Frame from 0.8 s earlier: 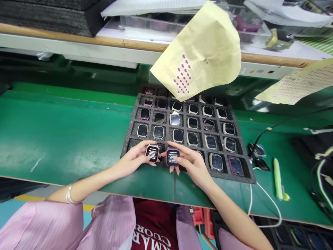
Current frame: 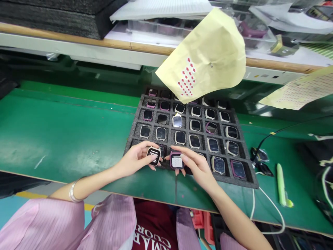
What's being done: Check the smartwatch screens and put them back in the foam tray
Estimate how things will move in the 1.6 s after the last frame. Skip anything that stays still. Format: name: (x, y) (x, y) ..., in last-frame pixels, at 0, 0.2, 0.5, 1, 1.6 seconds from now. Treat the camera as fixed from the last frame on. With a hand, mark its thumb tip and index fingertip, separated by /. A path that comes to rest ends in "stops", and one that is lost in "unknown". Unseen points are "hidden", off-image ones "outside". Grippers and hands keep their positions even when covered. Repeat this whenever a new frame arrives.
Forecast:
silver-cased smartwatch: (153, 156) (153, 155) (152, 153) (136, 148) hidden
purple-cased smartwatch: (176, 160) (178, 159) (177, 157) (155, 151) (162, 162)
left hand: (159, 156)/(159, 148) (158, 155)/(159, 147) (156, 164)/(157, 143) (146, 162)/(146, 137) (164, 171)/(168, 150)
right hand: (180, 154)/(170, 146) (177, 163)/(172, 146) (177, 161)/(173, 145) (155, 152)/(155, 145) (170, 160)/(161, 151)

